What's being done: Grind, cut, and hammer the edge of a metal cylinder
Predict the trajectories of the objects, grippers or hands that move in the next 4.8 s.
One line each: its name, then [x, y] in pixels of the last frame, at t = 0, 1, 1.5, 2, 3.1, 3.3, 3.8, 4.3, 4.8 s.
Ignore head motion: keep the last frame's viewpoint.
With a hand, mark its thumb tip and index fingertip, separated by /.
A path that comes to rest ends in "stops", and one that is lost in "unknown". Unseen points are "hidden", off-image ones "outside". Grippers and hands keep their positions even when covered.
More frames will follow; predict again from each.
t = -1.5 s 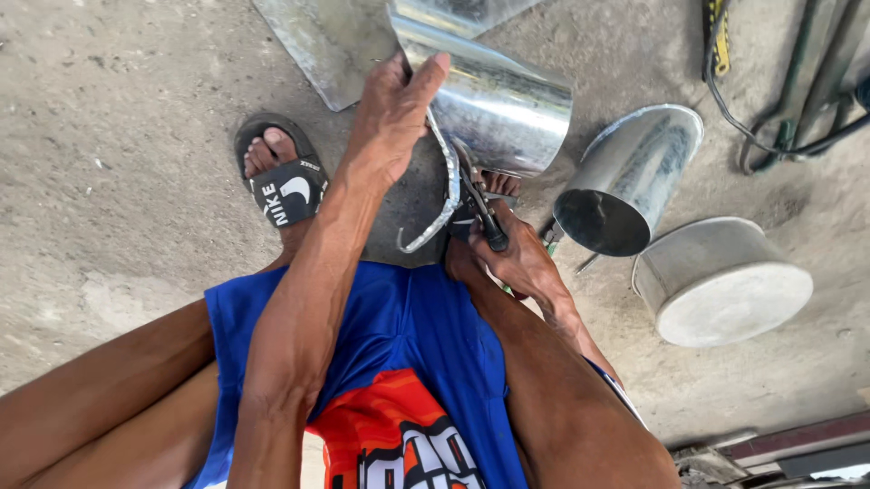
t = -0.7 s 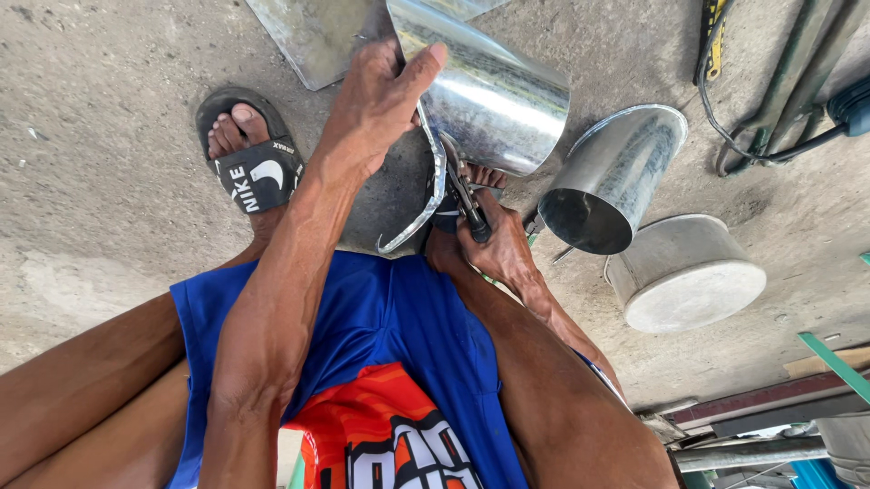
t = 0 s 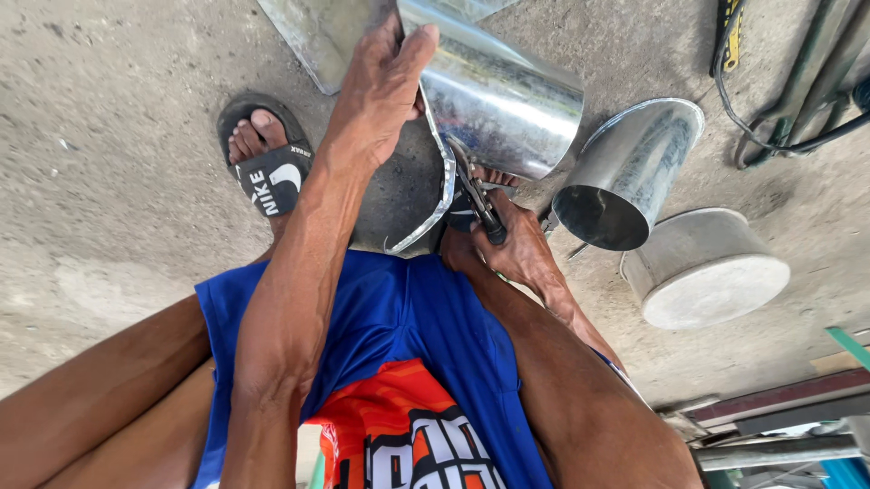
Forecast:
slant-cut shiny metal cylinder: [500, 98] [528, 82] [526, 93] [529, 93] outside outside outside outside outside
red-handled tin snips: [484, 212] [487, 200] [494, 212] [494, 219] [420, 109] [399, 120] [410, 124] [420, 145] [426, 138]
thin curled metal strip: [444, 201] [471, 197] [466, 196] [469, 203] [373, 81] [334, 88] [335, 124] [341, 148] [314, 116]
left hand: [434, 41]/[442, 12] [406, 47]/outside [467, 19]/[531, 42] [480, 63]/[524, 90] unknown
right hand: [481, 232]/[482, 211] [487, 227]/[494, 213] [486, 236]/[495, 227] [485, 238]/[493, 226] [404, 159]/[418, 152] [380, 168]/[394, 139] [395, 179]/[409, 140] [423, 202]/[418, 154] [424, 198]/[421, 134]

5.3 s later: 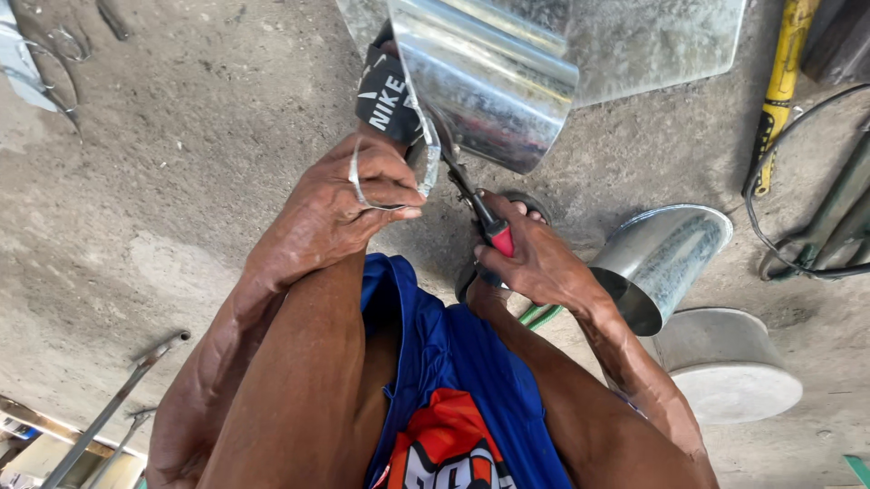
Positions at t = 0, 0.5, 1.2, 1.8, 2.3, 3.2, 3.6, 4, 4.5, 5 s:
slant-cut shiny metal cylinder: [487, 84] [491, 74] [488, 73] [491, 75] [488, 78] [488, 77] [483, 73] [478, 74] [471, 68] [472, 67]
red-handled tin snips: [485, 215] [487, 209] [483, 204] [482, 201] [479, 203] [491, 190] [490, 181] [488, 189] [480, 189] [483, 181]
thin curled metal strip: [405, 205] [409, 186] [393, 188] [389, 191] [382, 185] [375, 179] [376, 187] [360, 175] [329, 158] [340, 171]
left hand: [421, 215]/[429, 210] [419, 203]/[425, 194] [408, 205]/[414, 193] [407, 207]/[408, 193] [391, 201]/[395, 190] [366, 196]/[369, 186] [373, 210]/[377, 193] [351, 195]/[356, 185] [301, 182]/[313, 179] [314, 198]/[325, 188]
right hand: [483, 261]/[482, 208] [482, 250]/[489, 214] [487, 250]/[484, 211] [486, 249]/[485, 206] [486, 241]/[488, 207] [498, 237]/[498, 209] [489, 228]/[478, 188] [486, 233]/[486, 198] [479, 241]/[485, 209] [480, 223]/[481, 198]

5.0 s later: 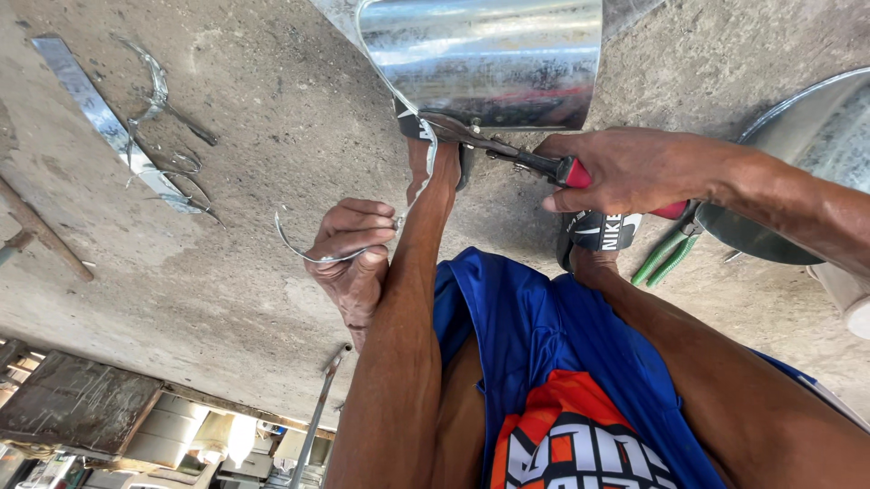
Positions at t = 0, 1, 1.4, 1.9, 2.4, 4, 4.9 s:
slant-cut shiny metal cylinder: [487, 62] [489, 65] [483, 66] [486, 66] [490, 72] [474, 52] [461, 54]
red-handled tin snips: [544, 166] [542, 171] [546, 156] [538, 174] [533, 179] [537, 149] [537, 145]
thin curled metal strip: [397, 224] [375, 216] [389, 228] [389, 226] [358, 215] [350, 206] [360, 229]
left hand: [383, 260]/[390, 242] [350, 249]/[364, 236] [369, 254]/[382, 240] [369, 257]/[385, 242] [361, 255]/[376, 243] [437, 249]/[456, 261] [332, 259]/[353, 251]
right hand: [553, 214]/[548, 182] [545, 220]/[540, 167] [553, 211]/[540, 154] [552, 218]/[542, 186] [548, 213]/[543, 183] [563, 190]/[557, 145] [549, 186]/[547, 153]

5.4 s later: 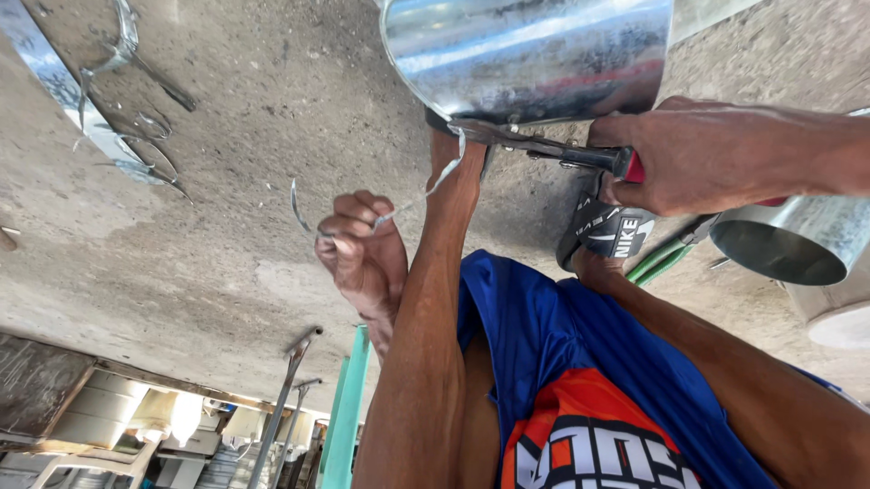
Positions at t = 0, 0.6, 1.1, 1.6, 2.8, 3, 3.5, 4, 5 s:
slant-cut shiny metal cylinder: [527, 57] [532, 57] [529, 29] [529, 29] [529, 29] outside outside outside [548, 151]
red-handled tin snips: [598, 159] [612, 150] [584, 173] outside [704, 100] stops
thin curled metal strip: [378, 221] [415, 241] [361, 265] [230, 190] [200, 75] [205, 48] [229, 6] [225, 19] [211, 26]
left hand: [346, 249]/[364, 245] [364, 257]/[397, 258] [309, 240]/[323, 232] [169, 304]/[182, 252] [200, 186]/[191, 145] [141, 194]/[138, 143] [157, 114]/[160, 75] [161, 122]/[177, 110] [355, 272]/[420, 190]
right hand: [605, 204]/[596, 162] [618, 204]/[599, 141] [600, 205]/[589, 182] [765, 118]/[857, 6] [733, 20]/outside outside outside [698, 19]/[651, 44] [723, 154]/[636, 182]

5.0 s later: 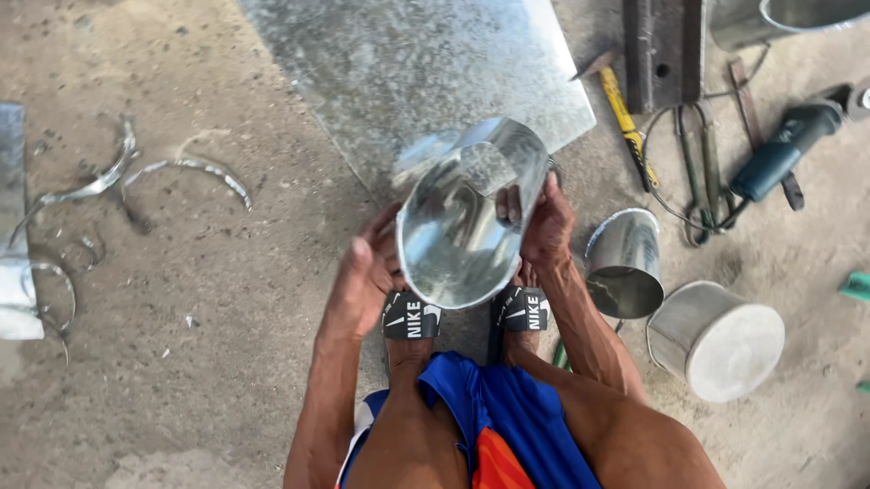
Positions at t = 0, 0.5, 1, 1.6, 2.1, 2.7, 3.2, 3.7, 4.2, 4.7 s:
slant-cut shiny metal cylinder: [469, 211] [480, 183] [504, 133] [633, 56] [626, 60] [611, 56] [547, 51] outside outside [544, 35]
narrow galvanized metal cylinder: [623, 264] [629, 260] [624, 261] [625, 349] [659, 325] stops
left hand: [357, 248]/[397, 210] [448, 245]/[428, 185] [473, 182]/[468, 112] [614, 91]/[611, 19] [594, 133]/[623, 74] [581, 111]/[571, 40] [500, 18]/[486, 24] outside outside outside
right hand: [561, 180]/[526, 207] [634, 224]/[630, 210] [663, 294]/[675, 260] [650, 402]/[646, 357] [603, 328]/[620, 302] [644, 249]/[628, 246] [686, 142]/[694, 135] [780, 158]/[790, 157] [689, 103]/[713, 86] [681, 107]/[693, 103]

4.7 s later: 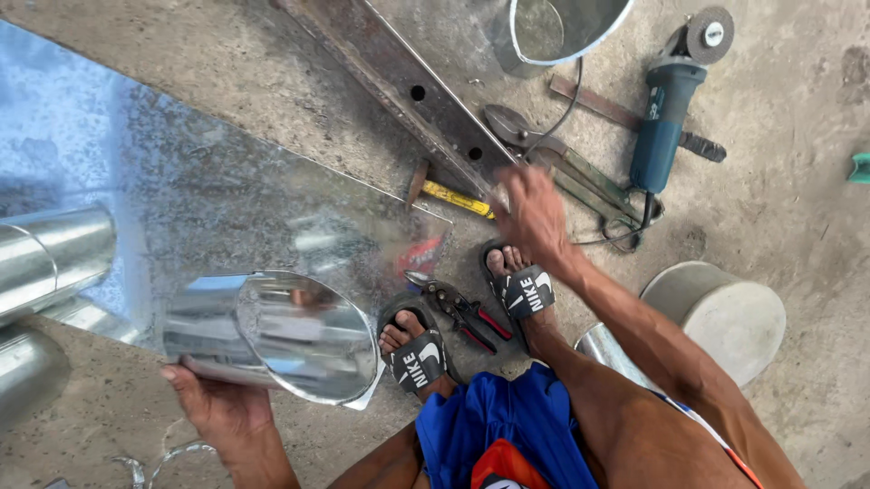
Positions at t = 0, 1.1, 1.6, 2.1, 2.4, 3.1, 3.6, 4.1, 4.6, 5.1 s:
slant-cut shiny metal cylinder: [272, 337] [262, 306] [202, 227] [343, 71] [394, 77] [411, 73] [413, 83] [436, 109] [426, 133] [426, 134]
yellow-handled hammer: [459, 200] [518, 202] [677, 33] outside outside outside [658, 56] [549, 99] [514, 75] [503, 75]
wide flanged metal cylinder: [560, 31] [560, 31] [560, 31] [560, 31] [560, 31] outside outside stops
left hand: [167, 381]/[183, 330] [177, 325]/[221, 324] [113, 293]/[139, 300] [219, 86]/[240, 103] [302, 115]/[318, 109] [343, 116]/[347, 125] [338, 109]/[348, 112] [357, 120]/[371, 128] [343, 145]/[350, 147] [342, 148]/[347, 147]
right hand: [485, 204]/[497, 190] [520, 236]/[525, 218] [653, 38]/[673, 11] outside outside outside [628, 65]/[635, 61] [556, 120]/[546, 98] [527, 98]/[513, 65] [524, 94]/[503, 62]

